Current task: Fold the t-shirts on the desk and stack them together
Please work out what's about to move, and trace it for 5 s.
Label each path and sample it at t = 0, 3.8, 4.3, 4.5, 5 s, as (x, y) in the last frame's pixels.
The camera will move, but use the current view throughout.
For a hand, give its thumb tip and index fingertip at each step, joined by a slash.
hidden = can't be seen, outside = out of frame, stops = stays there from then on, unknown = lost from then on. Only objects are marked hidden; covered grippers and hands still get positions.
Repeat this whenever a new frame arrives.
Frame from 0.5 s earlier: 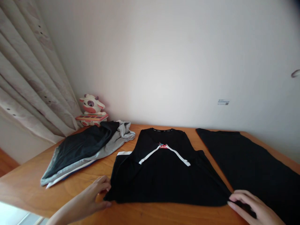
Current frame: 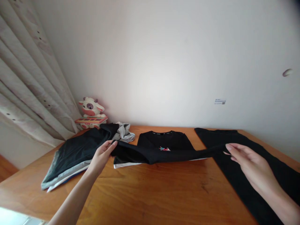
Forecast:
black t-shirt with white hem: (163, 150) hidden hidden hidden (168, 188)

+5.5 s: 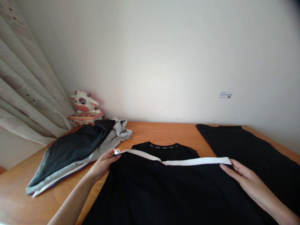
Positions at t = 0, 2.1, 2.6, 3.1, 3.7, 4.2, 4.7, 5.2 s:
black t-shirt with white hem: (169, 191) (164, 183) (168, 188) (165, 179) stops
left hand: (122, 154)/(119, 153) (104, 194)/(104, 200) (99, 193)/(83, 209) (123, 177)/(125, 170) (147, 150)/(144, 143) (137, 147)/(135, 142) stops

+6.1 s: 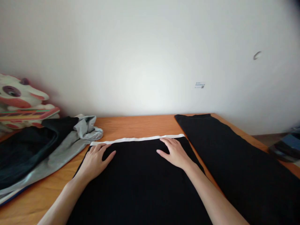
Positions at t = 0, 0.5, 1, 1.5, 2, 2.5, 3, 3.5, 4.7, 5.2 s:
black t-shirt with white hem: (138, 180) (136, 175) (141, 174) (147, 169) (183, 155) (282, 159) (298, 162) (215, 148) stops
left hand: (114, 151)/(111, 145) (113, 150)/(113, 146) (120, 141)/(123, 139) (125, 139)/(127, 136) (159, 119)/(157, 116) (252, 175)/(251, 168) (249, 171)/(249, 173) outside/(260, 197) (95, 163)/(101, 161) (45, 153)/(43, 146)
right hand: (158, 150)/(158, 140) (160, 148)/(161, 145) (168, 166)/(170, 160) (179, 172)/(175, 168) (211, 182)/(202, 161) (267, 154)/(271, 157) (288, 158)/(283, 158) (248, 167)/(247, 156) (148, 159)/(145, 156) unknown

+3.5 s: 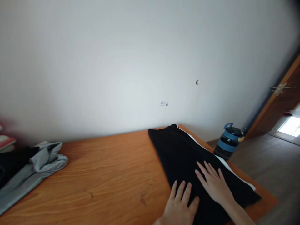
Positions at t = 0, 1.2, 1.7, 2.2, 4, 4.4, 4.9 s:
black t-shirt with gray graphic print: outside outside outside hidden (71, 200) (69, 200) (82, 183)
left hand: outside/(200, 197) (49, 200)/(57, 196) outside outside (82, 199)/(86, 189) (59, 188)/(65, 190) outside
right hand: (198, 171)/(199, 162) (110, 182)/(107, 180) unknown

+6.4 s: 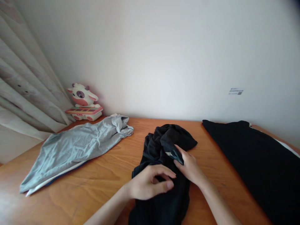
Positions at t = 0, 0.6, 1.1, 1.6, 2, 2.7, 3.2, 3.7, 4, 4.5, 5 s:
black t-shirt with gray graphic print: (164, 166) (165, 172) (173, 174) (172, 176) (174, 180) (174, 180) (173, 184) (174, 183) (172, 182) (173, 180) (174, 180)
left hand: (174, 185)/(176, 177) (146, 151)/(148, 153) (110, 134)/(114, 134) (131, 144)/(130, 142) (138, 160)/(144, 146) (130, 145)/(126, 140) (125, 148)/(129, 140) (128, 144)/(128, 142) (124, 144)/(127, 141) (124, 150)/(129, 137) (128, 146)/(133, 143)
right hand: (176, 160)/(172, 146) (176, 150)/(175, 150) (208, 145)/(204, 145) (201, 156)/(193, 148) (188, 155)/(198, 153) (212, 144)/(206, 139) (189, 150)/(188, 152) (202, 151)/(197, 147) (197, 150)/(193, 146) (203, 146)/(199, 140) (216, 151)/(212, 150)

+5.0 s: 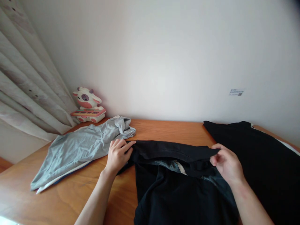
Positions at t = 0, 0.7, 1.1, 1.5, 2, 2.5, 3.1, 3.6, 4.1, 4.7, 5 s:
black t-shirt with gray graphic print: (176, 178) (173, 169) (171, 170) (171, 169) (172, 171) (177, 169) (175, 166) (175, 169) (175, 168) stops
left hand: (131, 146)/(136, 143) (146, 146)/(147, 145) (152, 158)/(150, 146) (152, 159)/(150, 146) (149, 156)/(149, 145) (124, 146)/(123, 141) (132, 123)/(131, 118) (142, 147)/(141, 146) (125, 148)/(129, 151) (140, 149)/(135, 158) (145, 155)/(147, 144)
right hand: (216, 150)/(213, 150) (197, 148)/(197, 144) (190, 154)/(194, 148) (207, 144)/(206, 144) (204, 152)/(213, 150) (224, 153)/(225, 145) (206, 149)/(202, 147) (196, 150)/(197, 150) (199, 151)/(198, 148) (195, 153)/(197, 152) (188, 148)/(189, 144)

